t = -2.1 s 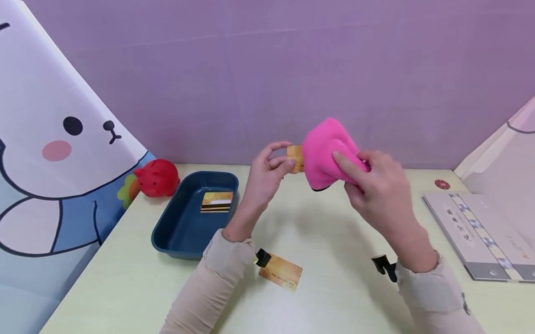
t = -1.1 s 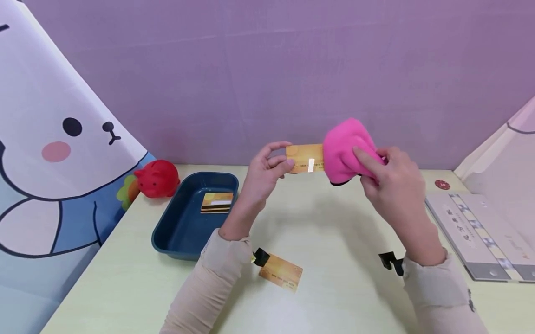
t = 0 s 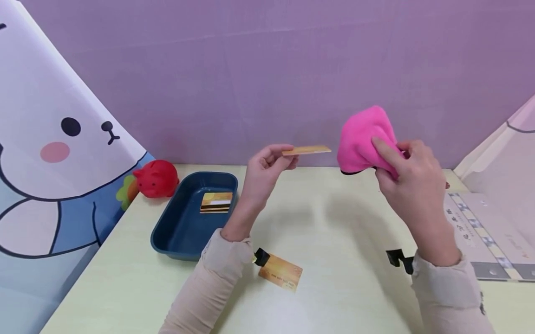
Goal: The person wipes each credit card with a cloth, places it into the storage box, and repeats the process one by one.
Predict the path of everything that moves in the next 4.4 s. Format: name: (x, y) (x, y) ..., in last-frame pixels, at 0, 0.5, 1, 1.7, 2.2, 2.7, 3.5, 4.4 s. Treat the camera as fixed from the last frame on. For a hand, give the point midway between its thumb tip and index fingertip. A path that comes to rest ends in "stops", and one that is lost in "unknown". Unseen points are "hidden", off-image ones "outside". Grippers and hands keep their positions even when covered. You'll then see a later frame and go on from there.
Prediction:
pink cloth: (366, 140) (367, 140) (363, 140) (333, 157) (346, 154) (364, 143) (329, 158) (370, 142)
gold credit card: (306, 150) (304, 153) (308, 154) (303, 164) (311, 162) (307, 158) (301, 165) (238, 150)
left hand: (290, 152) (288, 153) (291, 149) (300, 158) (297, 157) (290, 155) (298, 160) (229, 142)
right hand: (382, 152) (383, 153) (379, 154) (347, 168) (360, 163) (376, 156) (342, 168) (387, 154)

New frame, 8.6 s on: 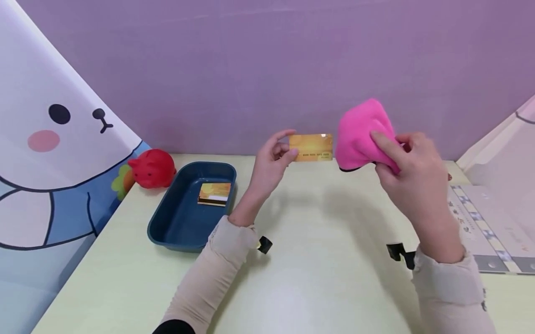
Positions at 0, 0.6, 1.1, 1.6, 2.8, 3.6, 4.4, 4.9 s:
pink cloth: (364, 135) (336, 146) (352, 144) (376, 134) (338, 149) (366, 141) (373, 136) (352, 142)
left hand: (296, 140) (304, 149) (297, 145) (289, 140) (302, 150) (294, 145) (291, 149) (298, 145)
right hand: (379, 147) (349, 157) (366, 153) (388, 147) (352, 158) (380, 151) (388, 147) (368, 153)

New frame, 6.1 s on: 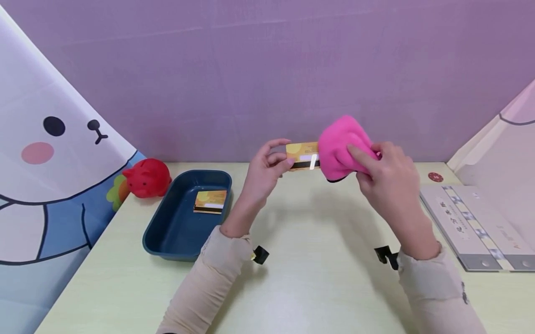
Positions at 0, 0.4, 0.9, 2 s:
pink cloth: (344, 148) (359, 142) (336, 150) (326, 154)
right hand: (357, 157) (372, 152) (350, 159) (338, 165)

